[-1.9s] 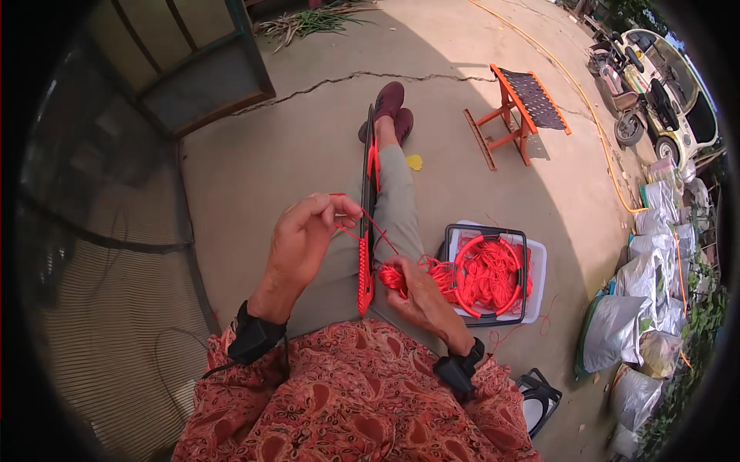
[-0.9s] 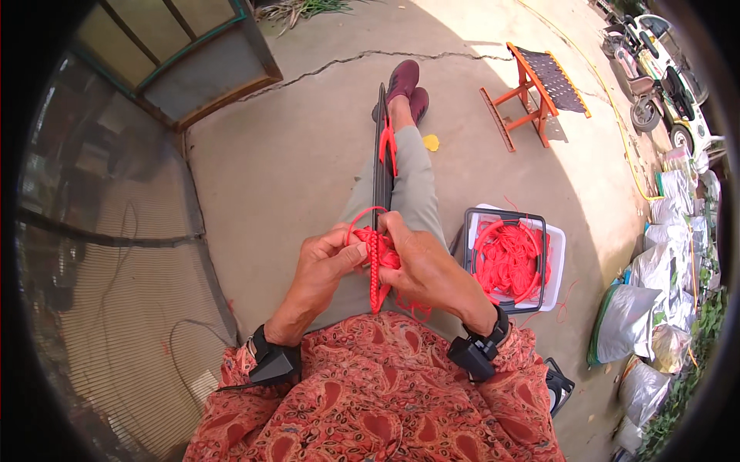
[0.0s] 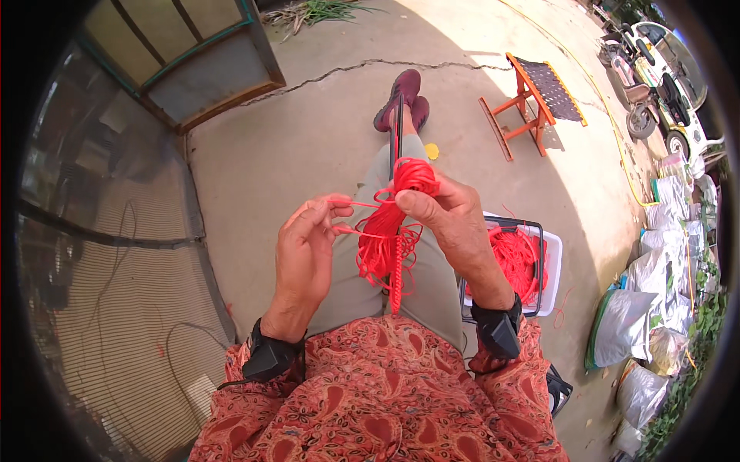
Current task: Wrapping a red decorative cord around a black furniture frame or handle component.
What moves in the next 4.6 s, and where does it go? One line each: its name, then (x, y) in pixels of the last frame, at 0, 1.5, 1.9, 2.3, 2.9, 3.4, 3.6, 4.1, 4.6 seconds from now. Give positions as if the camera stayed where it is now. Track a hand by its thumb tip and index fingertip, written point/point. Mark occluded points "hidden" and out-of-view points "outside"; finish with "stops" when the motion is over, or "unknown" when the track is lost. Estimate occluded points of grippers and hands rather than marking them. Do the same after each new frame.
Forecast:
red cord bundle: (399, 214) (455, 265) (464, 251) (393, 191) (397, 190) (397, 192) (401, 200) (435, 229) (510, 245)
black frame with red trim: (397, 202) (407, 203) (393, 204) (405, 225) (405, 225) (403, 229) (407, 231) (412, 203) (409, 202)
left hand: (319, 201)/(330, 218) (386, 234)/(420, 235) (375, 235)/(398, 243) (371, 192)/(369, 169) (363, 231)/(365, 224) (371, 242)/(376, 239) (385, 255)/(388, 252) (388, 259)/(405, 258) (396, 245)/(413, 240)
right hand: (402, 196)/(396, 187) (441, 253)/(447, 270) (448, 242)/(443, 231) (402, 208)/(387, 138) (422, 232)/(425, 223) (404, 268)/(394, 265) (406, 269)/(401, 259) (476, 229)/(466, 222) (578, 198)/(554, 201)

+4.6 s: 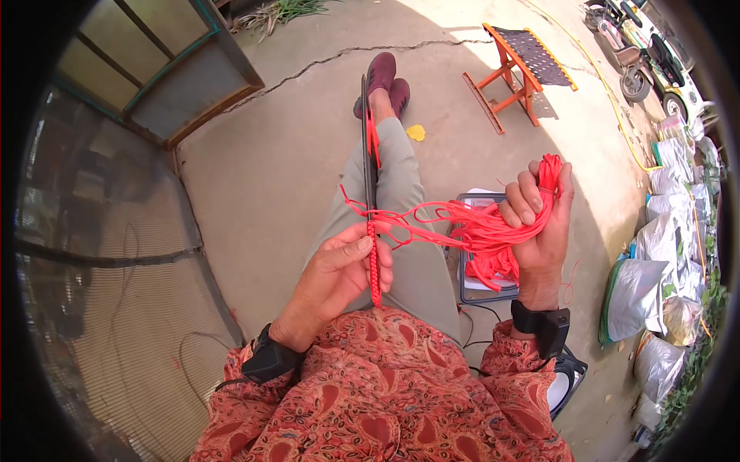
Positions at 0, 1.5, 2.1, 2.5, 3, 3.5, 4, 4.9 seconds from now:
red cord bundle: (497, 225) (439, 240) (467, 226) (450, 183) (441, 248) (374, 248) (367, 244) (343, 216)
black frame with red trim: (371, 191) (364, 191) (362, 192) (353, 188) stops
left hand: (369, 237)/(389, 229) (365, 222)/(391, 213) (362, 220)/(378, 223) (363, 197)/(365, 198) (338, 229)/(345, 234) (340, 227)/(345, 232) (345, 232)/(345, 236) (323, 209)/(322, 219)
right hand: (570, 167)/(541, 172) (401, 248)/(418, 260) (438, 213)/(466, 229) (415, 178)/(430, 182) (384, 270)/(386, 250) (383, 262)/(389, 234) (376, 262)/(389, 234) (349, 227)/(352, 201)

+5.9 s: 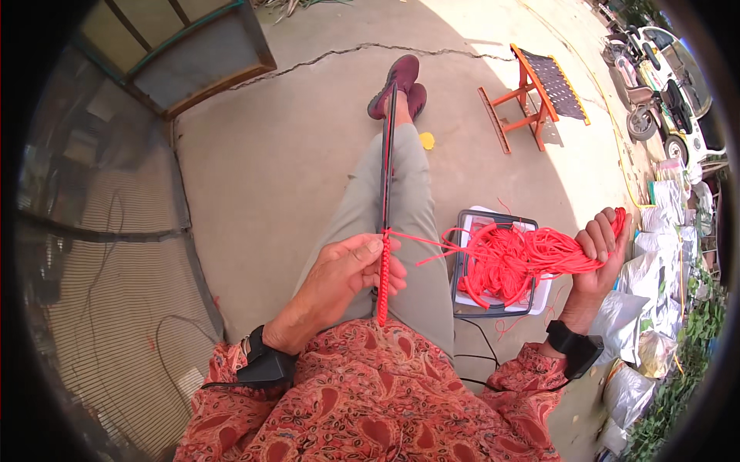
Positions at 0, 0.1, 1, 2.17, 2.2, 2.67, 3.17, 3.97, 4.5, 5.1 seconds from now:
red cord bundle: (555, 252) (565, 261) (439, 276) (550, 276) (563, 273) (540, 275) (378, 202) (355, 205) (375, 175) (377, 193)
black frame with red trim: (386, 199) (398, 200) (397, 199) (379, 199) (380, 199) (383, 200) (415, 167) (415, 167) (394, 216) (392, 218)
left hand: (378, 240)/(395, 246) (391, 246)/(409, 247) (384, 235)/(395, 229) (363, 230)/(382, 240) (361, 229)/(381, 240) (342, 235)/(358, 240) (366, 210)/(360, 180) (348, 223)/(341, 196) (341, 226)/(340, 211) (372, 254)/(371, 242)
right hand: (629, 215)/(617, 221) (634, 241)/(621, 239) (427, 255)/(431, 269) (613, 253)/(604, 255) (622, 257)/(614, 261) (587, 251)/(582, 259) (377, 207)/(400, 116) (377, 203)/(368, 184) (385, 238)/(386, 227) (385, 269)/(396, 250)

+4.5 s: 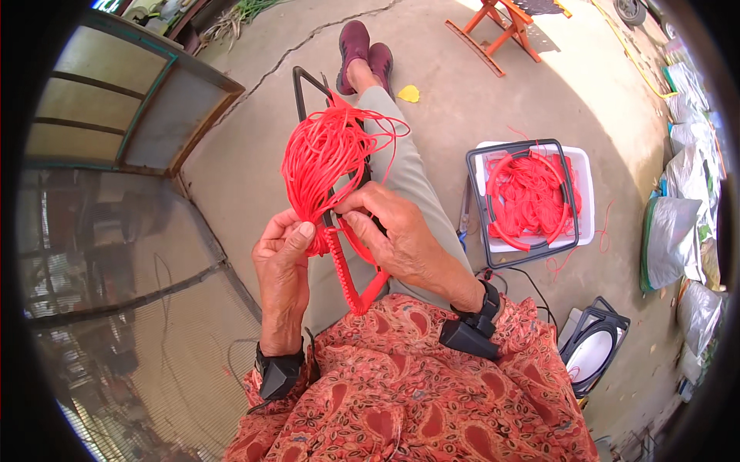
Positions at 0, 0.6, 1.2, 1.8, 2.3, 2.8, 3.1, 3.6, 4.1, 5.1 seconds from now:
red cord bundle: (324, 162) (331, 178) (399, 184) (544, 188) (484, 214) (418, 208) (350, 220) (395, 241) (451, 232) (417, 269)
black frame with red trim: (349, 196) (353, 197) (348, 174) (339, 181) (334, 181) (337, 177) (341, 170) (323, 187) (336, 187) (347, 190)
left hand: (306, 224)/(305, 209) (349, 239)/(347, 227) (351, 237)/(375, 229) (352, 236)/(370, 213) (344, 229)/(364, 207) (344, 228)/(364, 206) (364, 225)/(377, 197) (325, 217)/(354, 217) (343, 217)/(361, 215) (320, 192)/(350, 199)
right hand: (352, 221)/(347, 210) (364, 251)/(370, 228) (444, 168)/(431, 155) (617, 111)/(606, 115) (476, 187)/(476, 186) (395, 193)/(404, 189) (319, 255)/(321, 230) (368, 262)/(364, 236) (431, 228)/(436, 190) (428, 287)/(418, 258)

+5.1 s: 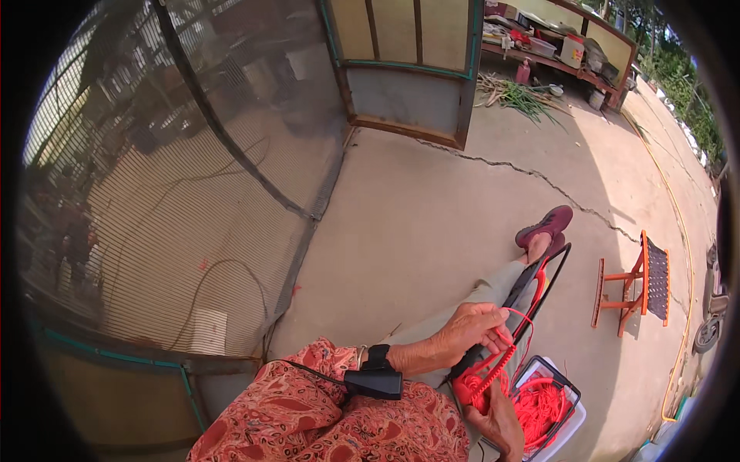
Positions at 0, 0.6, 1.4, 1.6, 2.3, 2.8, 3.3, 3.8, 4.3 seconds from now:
red cord bundle: (474, 393) (485, 362) (502, 333) (533, 336) (568, 430) (505, 367) (534, 400) (528, 402) (531, 322)
left hand: (505, 309)/(506, 327) (496, 329)/(496, 341) (510, 306)/(516, 310) (494, 275)/(490, 301) (505, 345)/(511, 345) (500, 349)/(503, 339) (506, 334)/(516, 339) (497, 331)/(506, 347) (484, 362)/(491, 345)
right hand: (469, 408)/(482, 387) (491, 358)/(502, 350) (491, 328)/(499, 317) (536, 333)/(538, 320) (584, 413)/(580, 419) (500, 360)/(495, 351) (542, 396)/(537, 405) (537, 394)/(535, 402) (529, 303)/(523, 302)

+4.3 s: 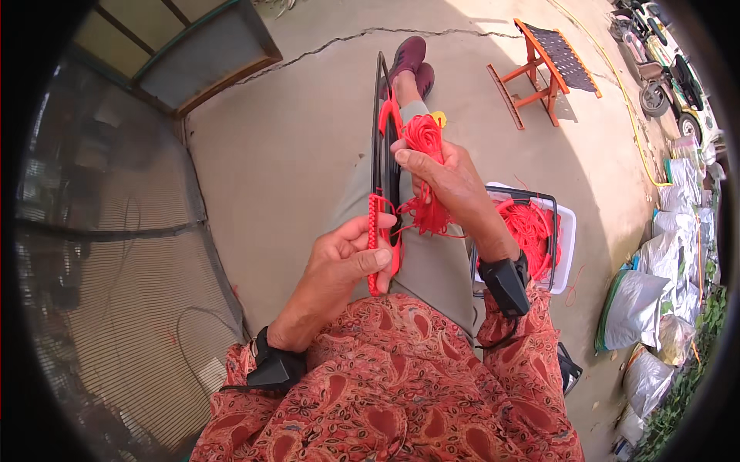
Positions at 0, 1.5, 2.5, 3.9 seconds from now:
red cord bundle: (425, 167) (341, 166) (333, 165) (334, 166)
black frame with red trim: (385, 179) (357, 178) stops
left hand: (388, 250)/(395, 222) (321, 220)/(326, 236) (310, 215)/(323, 228) (288, 197)/(317, 210)
right hand: (405, 150)/(403, 152) (320, 147)/(317, 156) (315, 146)/(310, 156) (316, 146)/(310, 156)

